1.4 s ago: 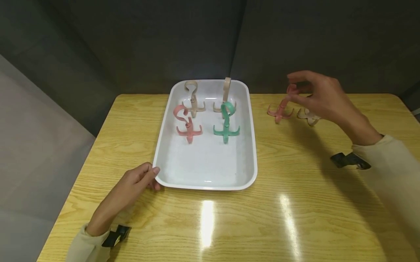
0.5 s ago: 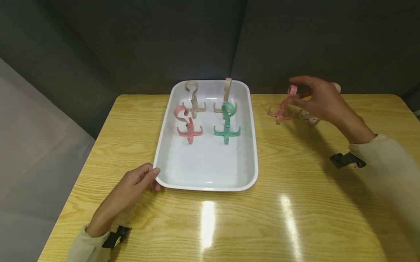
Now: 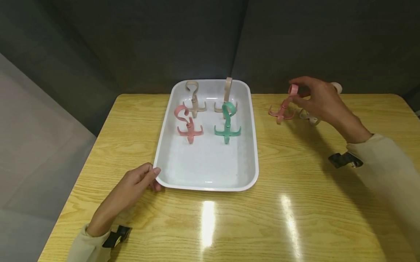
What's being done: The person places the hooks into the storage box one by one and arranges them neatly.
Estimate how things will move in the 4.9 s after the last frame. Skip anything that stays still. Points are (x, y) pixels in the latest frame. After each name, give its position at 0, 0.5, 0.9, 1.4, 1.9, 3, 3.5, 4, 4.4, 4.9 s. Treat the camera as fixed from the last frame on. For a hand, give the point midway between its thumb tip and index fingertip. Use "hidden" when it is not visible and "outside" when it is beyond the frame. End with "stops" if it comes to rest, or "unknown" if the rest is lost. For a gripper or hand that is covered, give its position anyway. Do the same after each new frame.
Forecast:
pink plastic hook: (284, 107) (284, 107) (283, 107) (283, 105) (284, 102) (282, 100) (280, 99) (272, 105) (265, 112) (249, 121)
right hand: (294, 90) (294, 90) (293, 90) (295, 88) (297, 84) (296, 81) (294, 81) (285, 86) (277, 93) (258, 104)

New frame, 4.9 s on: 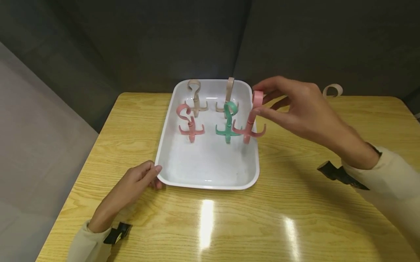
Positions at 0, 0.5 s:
pink plastic hook: (251, 120) (233, 128)
right hand: (260, 104) (239, 113)

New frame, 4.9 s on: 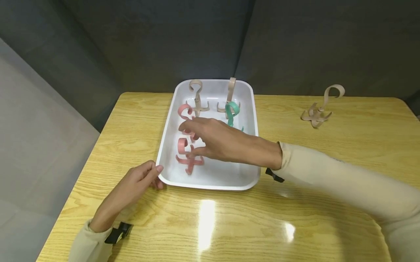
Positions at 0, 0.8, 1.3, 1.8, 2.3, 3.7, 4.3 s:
right hand: (192, 146) (205, 140) (217, 137) (237, 126) (260, 116) (310, 104) (328, 96)

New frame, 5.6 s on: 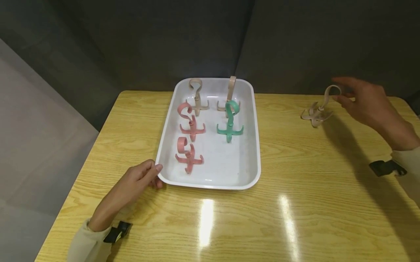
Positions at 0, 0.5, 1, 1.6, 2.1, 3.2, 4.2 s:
beige plastic hook: (322, 108) (322, 108) (322, 109) (317, 111) (309, 112) (289, 115) (254, 128)
right hand: (338, 88) (338, 88) (337, 88) (335, 90) (328, 92) (308, 95) (267, 108)

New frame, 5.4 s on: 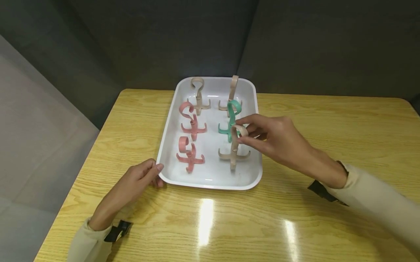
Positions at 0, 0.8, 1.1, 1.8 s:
right hand: (243, 135) (242, 144) stops

